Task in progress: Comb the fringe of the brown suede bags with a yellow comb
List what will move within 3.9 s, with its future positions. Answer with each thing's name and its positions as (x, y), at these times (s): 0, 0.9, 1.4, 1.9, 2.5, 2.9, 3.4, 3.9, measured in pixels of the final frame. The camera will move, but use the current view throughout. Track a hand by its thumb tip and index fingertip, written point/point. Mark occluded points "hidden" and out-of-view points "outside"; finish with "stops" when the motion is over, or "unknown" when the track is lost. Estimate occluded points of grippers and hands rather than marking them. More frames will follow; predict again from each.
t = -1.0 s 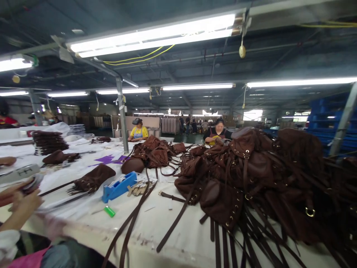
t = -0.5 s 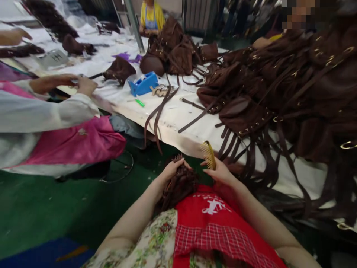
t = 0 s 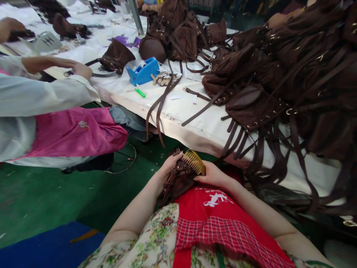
yellow comb: (194, 162) (189, 176) (199, 158) (195, 176) (198, 151) (190, 163) (191, 166) (190, 166)
brown suede fringed bag: (177, 181) (178, 182) (177, 183) (176, 183) (180, 187) (175, 186) (178, 187) (179, 188)
right hand: (195, 178)/(192, 167) (200, 182)/(199, 180) (203, 172)/(200, 174) (200, 191)/(197, 185) (199, 164)/(198, 166) (201, 164)/(199, 164) (198, 170)/(201, 173) (201, 169)/(202, 172)

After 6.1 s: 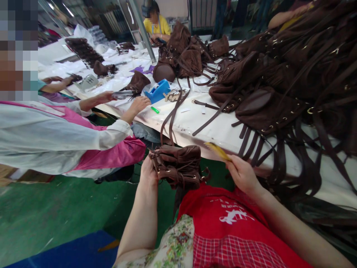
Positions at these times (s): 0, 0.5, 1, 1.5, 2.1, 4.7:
yellow comb: (219, 152) (208, 169) (225, 153) (214, 150) (215, 148) hidden
brown suede fringed bag: (178, 165) (185, 169) (192, 174) (217, 177) (200, 198) hidden
right hand: (226, 163)/(220, 157) (226, 177)/(216, 169) (242, 165)/(236, 152) (230, 158)/(224, 146) (224, 154)/(219, 148) unknown

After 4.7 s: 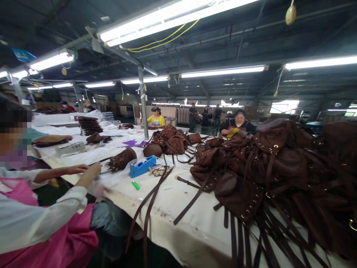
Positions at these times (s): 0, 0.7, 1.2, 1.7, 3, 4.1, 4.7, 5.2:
yellow comb: hidden (215, 247) (216, 235) (215, 240) (222, 241) hidden outside outside

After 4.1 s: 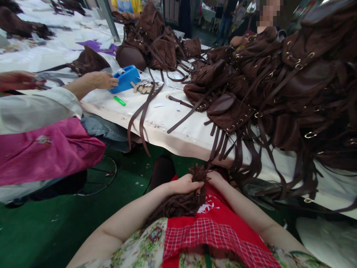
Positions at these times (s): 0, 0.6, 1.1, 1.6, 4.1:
yellow comb: hidden (191, 169) (204, 159) (192, 168) hidden
brown suede fringed bag: (181, 201) (178, 202) (178, 201) (177, 199) (158, 44)
brown suede fringed bag: (229, 112) (229, 112) (229, 112) (229, 112) (238, 113)
left hand: (202, 184)/(198, 191) (198, 181)/(200, 181) (195, 181)/(194, 186) (191, 172)/(193, 181) (228, 115)/(221, 108)

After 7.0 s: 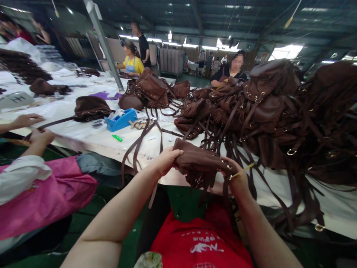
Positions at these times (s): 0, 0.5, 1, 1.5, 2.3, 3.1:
yellow comb: (244, 170) (207, 133) (176, 177) (189, 167) (141, 245) (205, 164)
brown suede fringed bag: (201, 162) (178, 196) (168, 226) (172, 211) (99, 259) (164, 240)
left hand: (183, 151)/(183, 150) (185, 172)/(188, 166) unknown
right hand: (219, 169)/(222, 157) (189, 158)/(187, 151) (170, 192)/(171, 194) (181, 183)/(181, 182) (155, 218)/(139, 211) (194, 195)/(191, 191)

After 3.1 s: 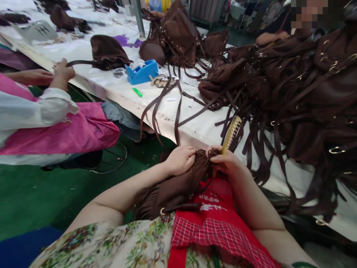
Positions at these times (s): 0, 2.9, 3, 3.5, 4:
yellow comb: (231, 136) (219, 145) (223, 143) (205, 156) (193, 160)
brown suede fringed bag: (174, 188) (195, 172) (183, 194) (178, 187) (176, 192)
left hand: (194, 158)/(201, 158) (207, 161)/(206, 160) (210, 177)/(210, 169) (201, 164)/(201, 167) (201, 169)/(201, 176)
right hand: (210, 162)/(207, 157) (200, 156)/(196, 157) (208, 153)/(204, 158) (210, 165)/(210, 156) (202, 165)/(203, 168)

